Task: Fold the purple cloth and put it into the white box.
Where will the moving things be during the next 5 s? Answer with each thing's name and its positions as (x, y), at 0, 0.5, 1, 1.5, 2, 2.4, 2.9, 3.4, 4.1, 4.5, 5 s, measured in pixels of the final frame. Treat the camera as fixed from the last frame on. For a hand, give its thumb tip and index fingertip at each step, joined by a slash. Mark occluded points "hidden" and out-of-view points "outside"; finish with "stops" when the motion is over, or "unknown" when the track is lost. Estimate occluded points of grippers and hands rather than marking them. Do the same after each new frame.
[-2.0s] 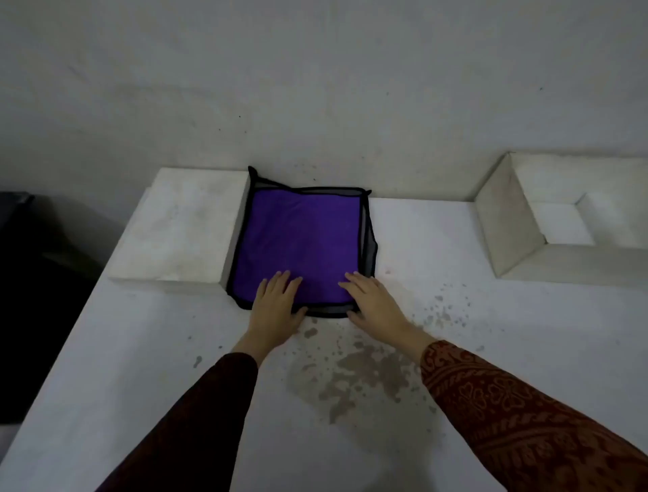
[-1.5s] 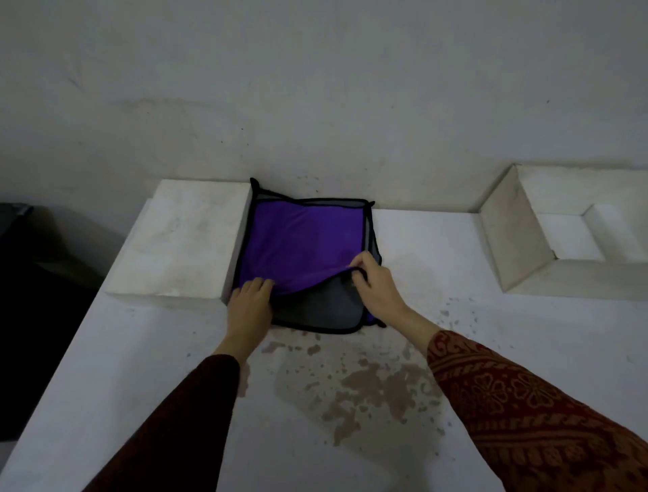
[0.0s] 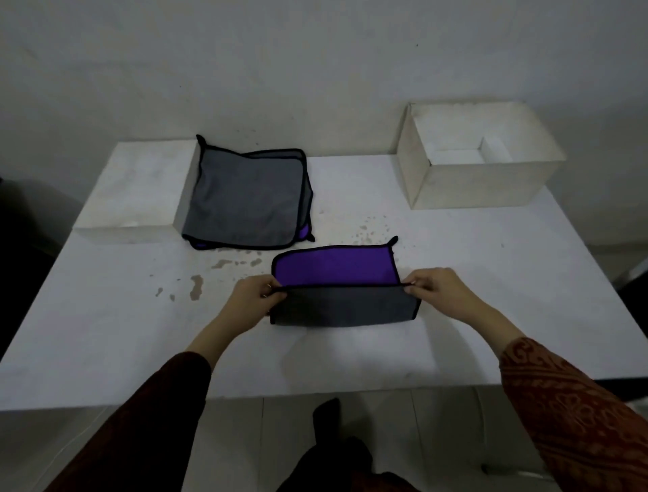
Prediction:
purple and gray cloth: (342, 290) (337, 280) (335, 281) (337, 279) (306, 274) (306, 279) (286, 275) (284, 280) (394, 166) (455, 128) (453, 157)
left hand: (283, 293)/(283, 295) (280, 251)/(274, 255) (282, 281)/(271, 273) (281, 280)/(275, 282) (276, 273)/(280, 285) (280, 278)/(276, 286) (263, 265)/(271, 279) (271, 261)/(279, 271) (394, 160)/(389, 140) (450, 124)/(447, 102) (460, 144)/(455, 142)
right hand: (407, 290)/(402, 291) (383, 246)/(386, 249) (382, 284)/(392, 289) (384, 268)/(383, 271) (298, 268)/(297, 249) (328, 282)/(338, 271) (286, 275)/(288, 263) (301, 269)/(304, 272) (404, 154)/(406, 141) (461, 117)/(463, 109) (462, 153)/(454, 147)

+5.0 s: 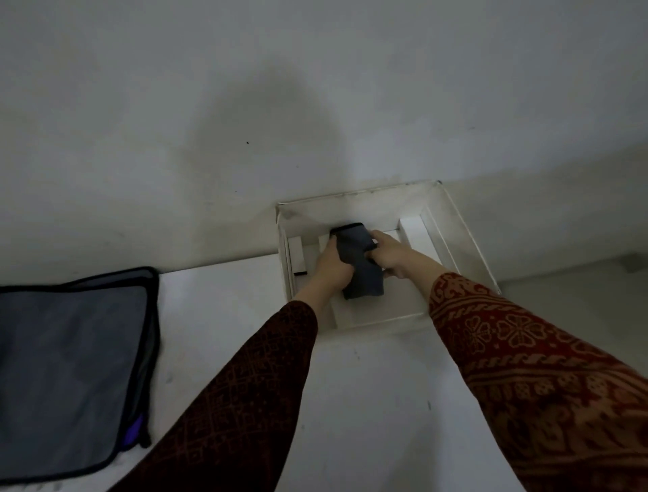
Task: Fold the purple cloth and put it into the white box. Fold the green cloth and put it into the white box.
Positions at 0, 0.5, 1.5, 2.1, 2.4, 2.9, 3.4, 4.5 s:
purple and gray cloth: (357, 261) (358, 266) (344, 272) stops
green and gray cloth: (56, 377) (56, 377) (56, 377) (56, 377) (51, 371) (41, 360) outside outside
left hand: (359, 251)/(356, 241) (359, 289)/(347, 249) (73, 441)/(88, 411) outside/(67, 446) (32, 481)/(53, 445) outside outside outside
right hand: (367, 255)/(360, 240) (366, 290)/(361, 241) (132, 421)/(133, 400) (108, 482)/(92, 471) (51, 449)/(55, 447) (106, 403)/(80, 393) outside (242, 464)/(256, 465)

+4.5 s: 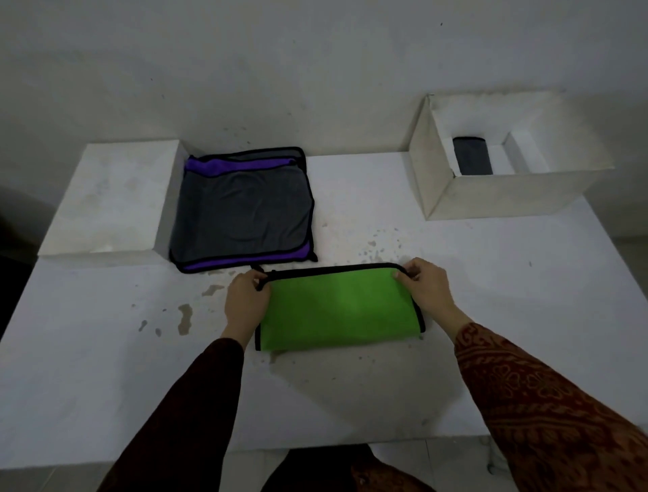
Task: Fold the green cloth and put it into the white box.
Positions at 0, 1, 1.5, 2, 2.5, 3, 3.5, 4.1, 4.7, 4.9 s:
green and gray cloth: (339, 308) (316, 310) (308, 308) (307, 311) (282, 301) (289, 306) (367, 237) (505, 128) (504, 155) (505, 157)
left hand: (269, 283)/(265, 280) (271, 309)/(275, 314) (276, 310)/(273, 315) (274, 315)/(267, 298) (260, 301)/(268, 300) (266, 298)/(270, 297) (361, 245)/(343, 206) (496, 147)/(477, 105) (505, 163)/(494, 137) (493, 173)/(485, 138)
right hand: (394, 273)/(403, 276) (335, 299)/(331, 276) (306, 322)/(295, 302) (323, 318)/(336, 298) (260, 328)/(274, 295) (298, 314)/(290, 291) (382, 242)/(377, 215) (521, 139)/(514, 113) (511, 164)/(504, 152) (524, 162)/(511, 148)

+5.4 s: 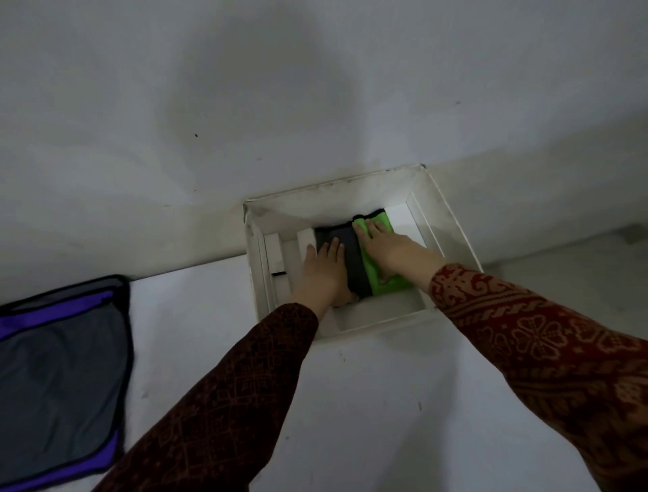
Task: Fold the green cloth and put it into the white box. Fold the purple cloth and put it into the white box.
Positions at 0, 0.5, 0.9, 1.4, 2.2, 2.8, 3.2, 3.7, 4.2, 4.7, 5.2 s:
purple and gray cloth: (46, 391) (46, 391) (46, 391) (46, 391) (35, 374) (64, 412) outside outside outside outside outside
left hand: (359, 294)/(340, 240) (348, 283)/(337, 236) (211, 351)/(202, 296) (46, 486)/(47, 445) outside outside outside outside outside outside outside
right hand: (386, 281)/(358, 219) (369, 278)/(353, 223) (227, 346)/(224, 280) (81, 479)/(79, 458) (74, 419)/(63, 409) (104, 438)/(84, 429) outside outside (253, 470)/(266, 472) outside outside

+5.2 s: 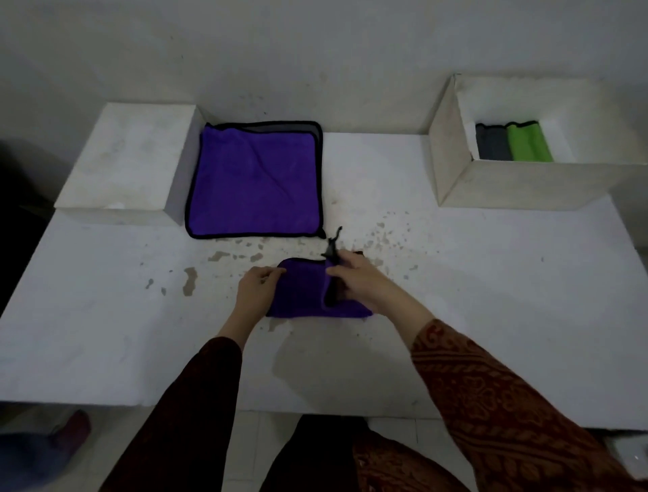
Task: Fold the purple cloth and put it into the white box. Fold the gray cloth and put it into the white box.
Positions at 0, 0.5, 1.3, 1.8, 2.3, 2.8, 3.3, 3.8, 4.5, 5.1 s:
purple and gray cloth: (319, 288) (316, 287) (290, 283) (298, 263) (349, 225) (504, 123) (533, 158) (521, 178) (522, 186) (520, 166)
left hand: (277, 269)/(287, 270) (286, 274)/(282, 277) (282, 263)/(279, 271) (282, 249)/(284, 248) (335, 193)/(341, 206) (475, 115)/(467, 113) (513, 159)/(505, 143) (511, 183)/(504, 172) (509, 175)/(500, 171) (493, 137)/(492, 131)
right hand: (328, 270)/(321, 260) (346, 283)/(355, 266) (292, 290)/(285, 275) (299, 267)/(312, 247) (363, 220)/(363, 196) (532, 110)/(532, 100) (555, 155)/(555, 141) (543, 182)/(534, 178) (537, 175)/(537, 167) (522, 136)/(513, 130)

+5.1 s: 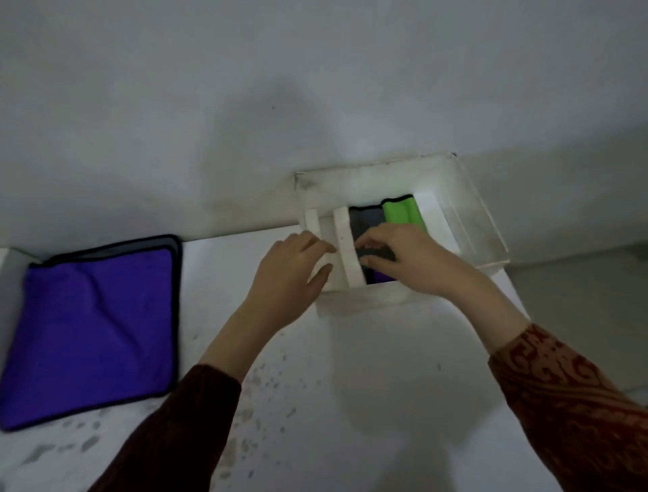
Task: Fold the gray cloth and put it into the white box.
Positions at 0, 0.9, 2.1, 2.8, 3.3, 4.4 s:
purple and gray cloth: (93, 333) (93, 333) (174, 433) (226, 430) (237, 416) (192, 429)
left hand: (328, 264)/(331, 251) (115, 426)/(117, 387) outside (113, 440)/(112, 442) (134, 404)/(125, 399) (130, 438)/(141, 455)
right hand: (361, 259)/(355, 245) (157, 409)/(151, 403) outside (293, 409)/(297, 409) (290, 392)/(310, 394) (142, 473)/(148, 436)

